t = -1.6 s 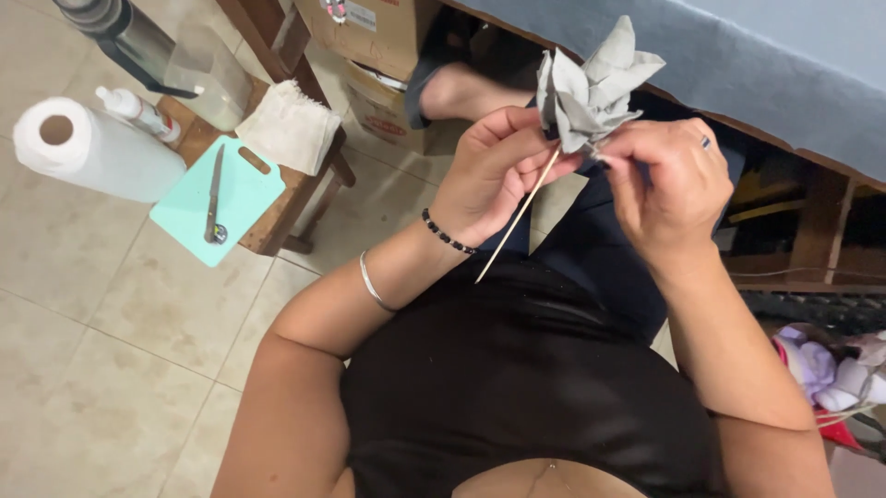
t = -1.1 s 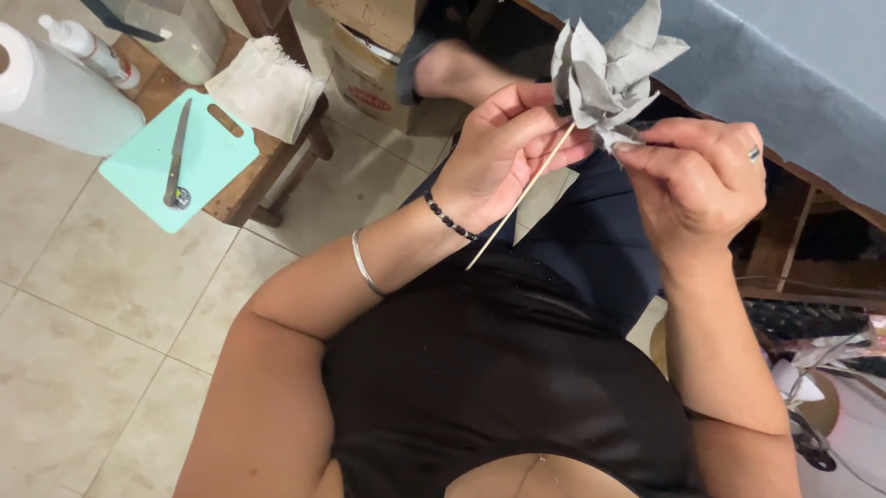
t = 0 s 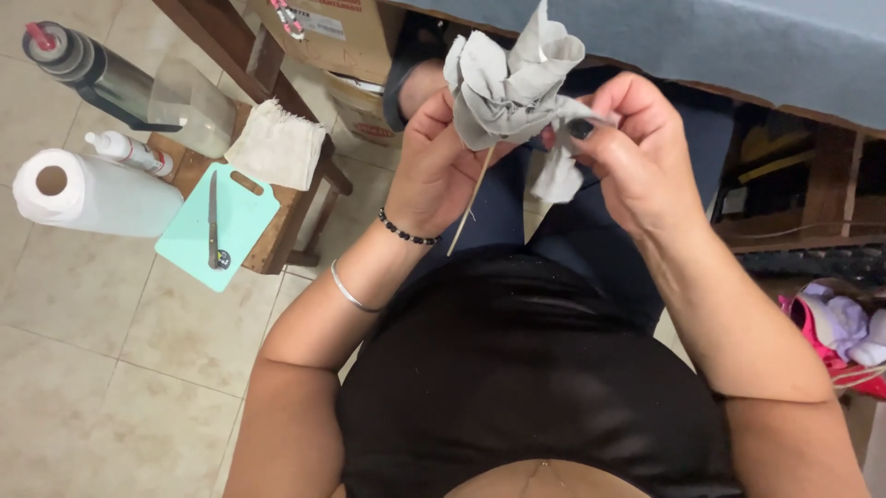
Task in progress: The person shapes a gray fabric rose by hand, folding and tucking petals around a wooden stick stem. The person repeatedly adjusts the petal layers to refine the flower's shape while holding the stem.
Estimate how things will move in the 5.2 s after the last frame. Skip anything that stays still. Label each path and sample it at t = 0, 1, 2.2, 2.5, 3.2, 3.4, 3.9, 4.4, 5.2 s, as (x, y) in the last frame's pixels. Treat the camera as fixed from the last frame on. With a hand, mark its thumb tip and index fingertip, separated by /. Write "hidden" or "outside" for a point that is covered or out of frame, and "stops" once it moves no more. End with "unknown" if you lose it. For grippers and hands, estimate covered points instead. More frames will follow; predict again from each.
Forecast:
gray fabric rose on a wooden stick: (509, 91) (498, 115) (533, 170) (540, 180) (546, 240) (548, 249) (546, 311) (548, 315) (542, 319)
left hand: (484, 120)/(485, 104) (473, 144)/(470, 114) (506, 200)/(494, 183) (507, 211)/(505, 197) (517, 250)/(504, 214) (520, 263)/(514, 225) (512, 303)/(523, 282) (514, 309)/(528, 286) (506, 310)/(527, 298)
right hand: (571, 130)/(596, 123) (532, 167)/(538, 150) (526, 192)/(544, 159) (529, 206)/(547, 156) (542, 254)/(560, 216) (544, 275)/(555, 210) (588, 286)/(566, 261) (551, 273)/(548, 270) (557, 254)/(535, 271)

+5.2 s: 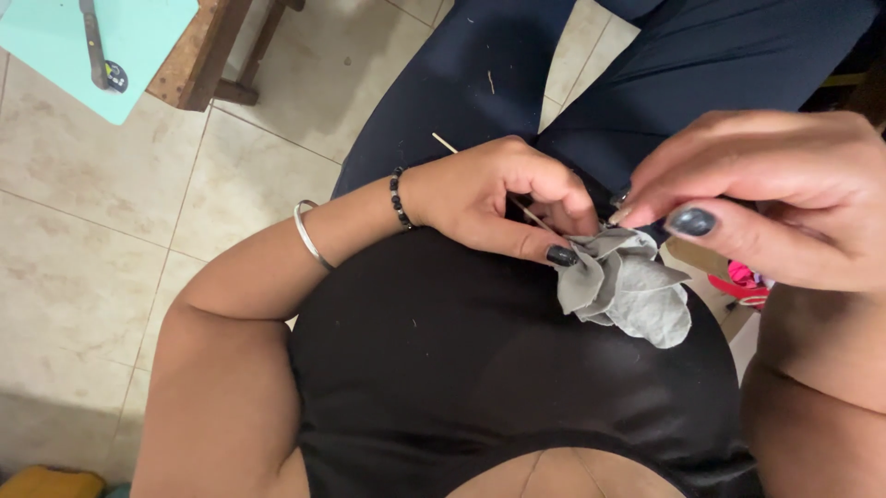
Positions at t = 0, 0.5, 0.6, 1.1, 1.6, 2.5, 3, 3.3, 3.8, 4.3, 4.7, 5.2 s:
gray fabric rose on a wooden stick: (617, 284) (618, 291) (620, 291) (592, 115) (574, 28) outside (586, 117) (573, 95) (582, 53) (602, 96) (614, 120) (616, 172)
left hand: (562, 256)/(586, 239) (556, 261)/(583, 237) (556, 262)/(588, 239) (558, 125)/(596, 105) (573, 74)/(590, 52) (558, 15)/outside (537, 101)/(546, 70) (523, 84)/(533, 45) (526, 73)/(513, 10) (550, 102)/(516, 71) (555, 124)/(544, 100) (551, 197)/(555, 157)
right hand: (688, 205)/(629, 216) (625, 261)/(610, 252) (637, 263)/(618, 259) (742, 147)/(678, 78) (587, 202)/(627, 88) (673, 97)/(658, 66) (706, 76)/(678, 50) (692, 94)/(650, 79) (694, 83)/(662, 44) (725, 71)/(687, 39) (575, 224)/outside (577, 209)/(735, 48)

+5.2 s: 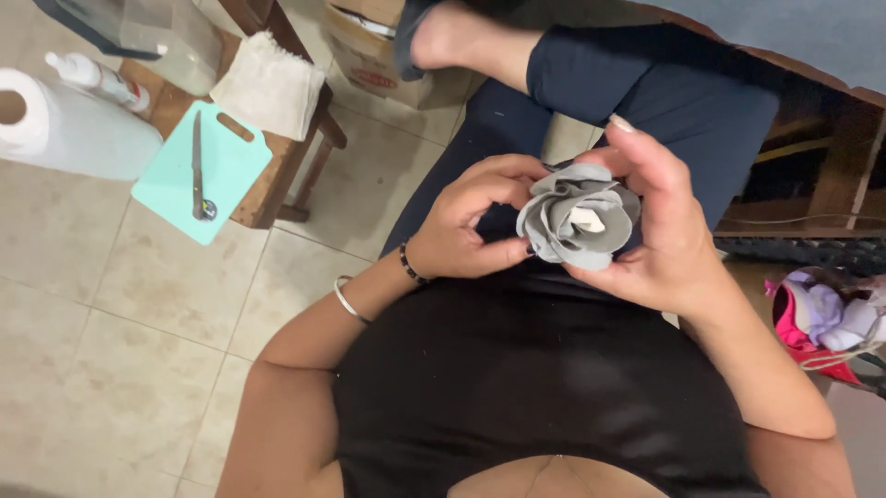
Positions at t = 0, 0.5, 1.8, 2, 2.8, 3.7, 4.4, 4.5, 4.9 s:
gray fabric rose on a wooden stick: (576, 217) (575, 245) (506, 268) (514, 261) (546, 274) (551, 224) (555, 239) (559, 239) (559, 258)
left hand: (534, 242)/(534, 215) (530, 255)/(547, 212) (518, 242)/(511, 238) (515, 246)/(500, 241) (523, 246)/(522, 240) (522, 230)/(521, 200) (540, 246)/(519, 232) (540, 245)/(520, 232) (533, 259)/(523, 244)
right hand: (556, 249)/(619, 129) (563, 276)/(608, 177) (617, 237)/(597, 216) (608, 245)/(587, 229) (617, 245)/(603, 205) (606, 254)/(644, 166) (616, 239)/(626, 190) (621, 245)/(649, 192) (617, 259)/(635, 203)

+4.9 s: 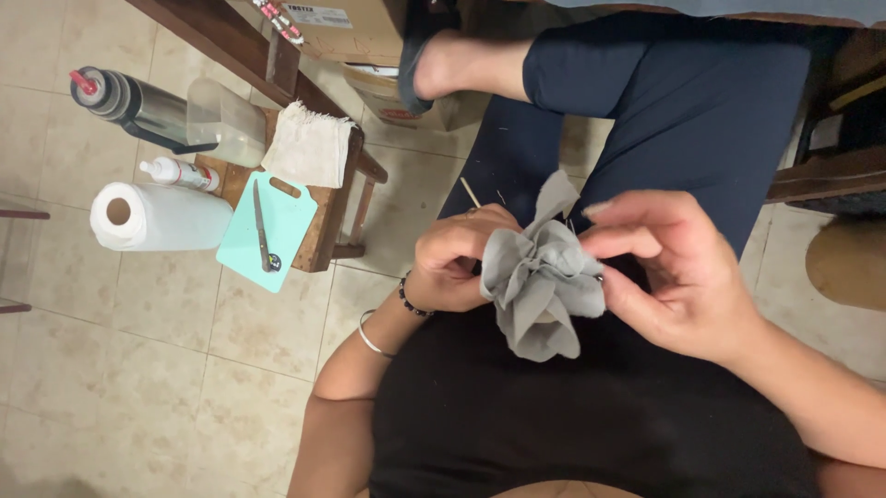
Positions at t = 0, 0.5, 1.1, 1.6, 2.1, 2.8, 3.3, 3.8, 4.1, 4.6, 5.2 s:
gray fabric rose on a wooden stick: (541, 279) (505, 298) (532, 291) (531, 275) (496, 206) (484, 98) (512, 87) (553, 94) (557, 99) (502, 86) (515, 90)
left hand: (516, 284)/(508, 269) (490, 287)/(491, 266) (511, 277)/(501, 262) (499, 265)/(502, 248) (482, 217)/(464, 196) (491, 151)/(482, 118) (500, 133)/(480, 123) (516, 153)/(492, 123) (510, 154)/(489, 129) (484, 127)/(488, 116) (463, 139)/(481, 134)
right hand: (601, 272)/(607, 214) (573, 234)/(566, 218) (580, 255)/(558, 243) (576, 266)/(570, 233) (570, 248)/(573, 181) (521, 142)/(539, 139) (534, 133)/(542, 120) (556, 155)/(574, 127) (555, 160)/(565, 141) (498, 148)/(530, 132) (509, 157)/(544, 150)

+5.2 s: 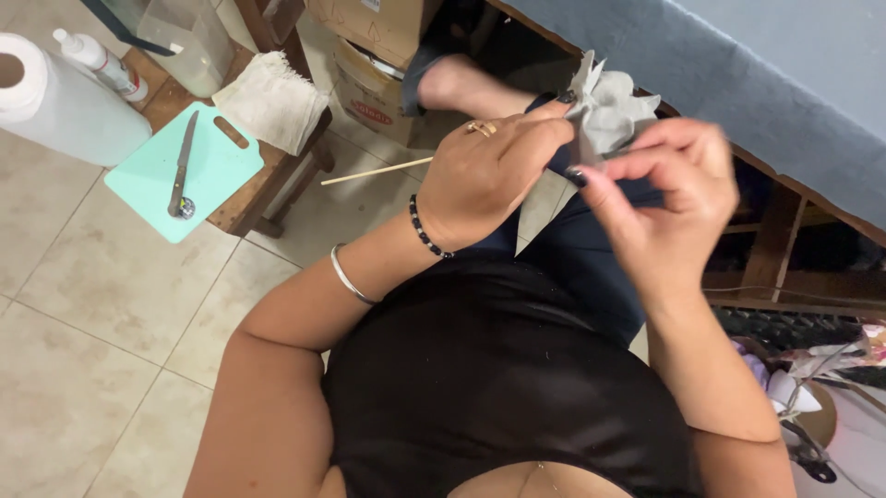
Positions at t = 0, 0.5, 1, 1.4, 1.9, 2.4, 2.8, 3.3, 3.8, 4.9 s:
gray fabric rose on a wooden stick: (606, 111) (609, 119) (614, 110) (617, 114) (614, 135) (615, 144) (611, 145) (603, 133) (606, 134) (604, 98)
left hand: (541, 135)/(558, 137) (549, 138)/(575, 129) (551, 137)/(573, 125) (560, 145)/(580, 133) (569, 158)/(580, 131) (573, 156)/(585, 136) (574, 157)/(592, 134) (569, 151)/(582, 132) (577, 151)/(587, 129) (557, 127)/(556, 105)
right hand: (577, 164)/(606, 169) (595, 162)/(629, 163) (612, 132)/(590, 150) (587, 135)/(598, 151) (615, 131)/(614, 136) (628, 96)/(633, 111) (617, 120)/(630, 113) (601, 141)/(602, 144) (594, 199)/(594, 126) (567, 169)/(594, 149)

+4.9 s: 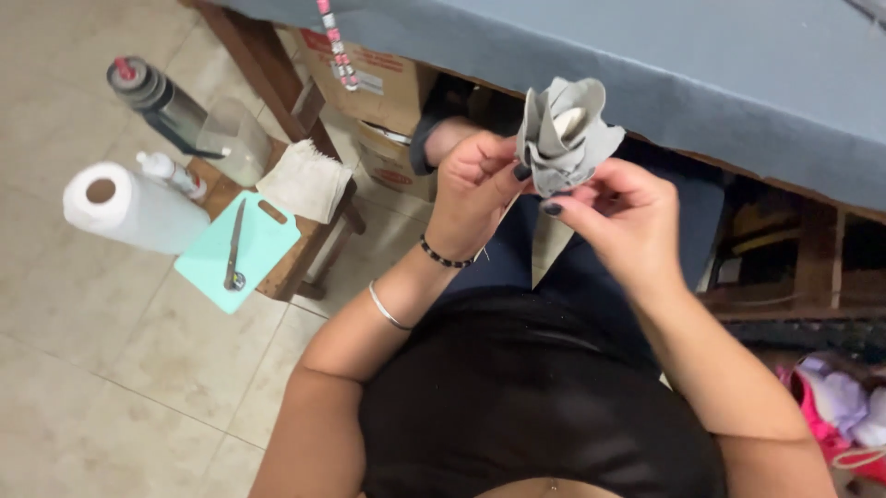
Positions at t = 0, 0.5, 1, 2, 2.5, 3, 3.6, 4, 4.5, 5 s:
gray fabric rose on a wooden stick: (563, 137) (603, 196) (574, 292) (603, 327) (597, 325) (611, 322) (610, 259) (623, 249) (620, 212) (596, 189)
left hand: (526, 167)/(525, 149) (554, 219)/(551, 194) (542, 287)/(547, 247) (560, 324)/(566, 293) (560, 319)/(560, 303) (555, 320)/(561, 291) (561, 273)/(575, 254) (573, 260)/(590, 231) (584, 249)/(586, 213) (557, 211)/(569, 181)
right hand: (543, 202)/(564, 181) (582, 205)/(591, 213) (577, 281)/(590, 288) (587, 329)/(603, 324) (582, 338)/(592, 317) (632, 310)/(610, 297) (584, 300)/(639, 220) (604, 297)/(639, 237) (607, 247)/(636, 205) (610, 246)/(620, 207)

